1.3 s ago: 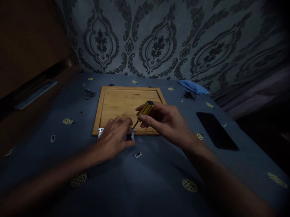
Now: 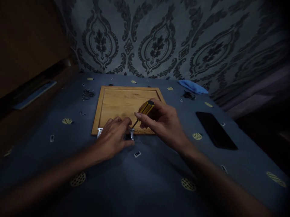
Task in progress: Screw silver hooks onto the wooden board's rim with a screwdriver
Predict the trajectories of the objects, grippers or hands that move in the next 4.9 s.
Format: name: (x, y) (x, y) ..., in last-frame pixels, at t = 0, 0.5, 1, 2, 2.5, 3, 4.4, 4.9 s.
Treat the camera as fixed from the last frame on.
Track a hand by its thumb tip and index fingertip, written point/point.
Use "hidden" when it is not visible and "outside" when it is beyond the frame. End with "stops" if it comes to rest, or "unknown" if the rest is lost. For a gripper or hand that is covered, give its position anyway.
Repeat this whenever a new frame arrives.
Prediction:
right hand: (131, 113)/(141, 116) (129, 118)/(137, 120) (134, 112)/(140, 118) (134, 114)/(138, 118) (134, 115)/(135, 111) (133, 112)/(141, 116) (134, 113)/(136, 115) (134, 114)/(133, 112)

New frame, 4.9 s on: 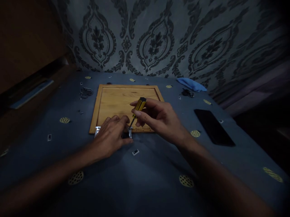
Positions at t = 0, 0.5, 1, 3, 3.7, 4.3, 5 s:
yellow and black screwdriver: (138, 110) (143, 108) (140, 110) (140, 109) (138, 111) (137, 110) (143, 106)
right hand: (130, 111)/(130, 110) (133, 107)/(142, 112) (130, 111)/(140, 114) (131, 109)/(139, 111) (129, 114)/(137, 114) (130, 113)/(138, 115) (134, 107)/(140, 109)

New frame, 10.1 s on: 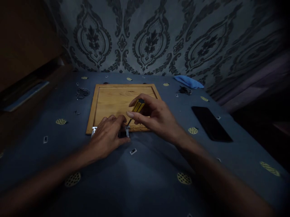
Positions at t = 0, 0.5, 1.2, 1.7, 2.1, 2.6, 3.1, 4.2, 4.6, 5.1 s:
right hand: (123, 114)/(132, 111) (123, 114)/(134, 113) (126, 106)/(140, 111) (124, 109)/(138, 113) (126, 111)/(128, 108) (124, 112)/(134, 109) (125, 112)/(139, 113) (127, 113)/(139, 114) (129, 115)/(138, 117) (130, 115)/(134, 116)

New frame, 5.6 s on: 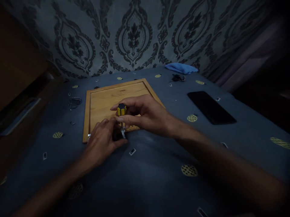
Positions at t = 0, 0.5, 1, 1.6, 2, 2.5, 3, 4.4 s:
yellow and black screwdriver: (121, 113) (125, 106) (123, 110) (122, 112) (122, 113) (127, 108) (125, 110) (125, 108)
left hand: (123, 137)/(120, 126) (124, 137)/(121, 126) (124, 137)/(121, 125) (123, 137)/(121, 124) (124, 138)/(121, 125) (124, 138)/(120, 128) (123, 128)/(119, 115) (127, 109)/(129, 103)
right hand: (115, 120)/(118, 119) (113, 109)/(127, 113) (110, 112)/(124, 116) (112, 116)/(120, 118) (113, 115)/(118, 116) (115, 109)/(124, 112) (115, 112)/(122, 115) (122, 142)/(123, 122)

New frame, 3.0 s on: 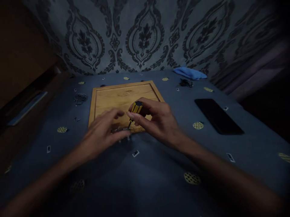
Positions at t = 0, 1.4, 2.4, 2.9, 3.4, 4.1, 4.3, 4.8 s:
yellow and black screwdriver: (135, 113) (136, 110) (125, 110) (124, 109) (128, 110) (128, 110) (128, 110) (130, 111)
left hand: (129, 130)/(126, 116) (138, 111)/(140, 106) (129, 108)/(130, 105) (128, 106)/(127, 103) (129, 106)/(130, 104) (129, 107)/(129, 103) (129, 107)/(130, 103) (132, 107)/(130, 101)
right hand: (125, 113)/(131, 117) (126, 143)/(128, 123) (128, 141)/(127, 122) (128, 141)/(127, 122) (127, 141)/(127, 122) (127, 142)/(127, 123) (127, 141)/(127, 124) (132, 143)/(128, 135)

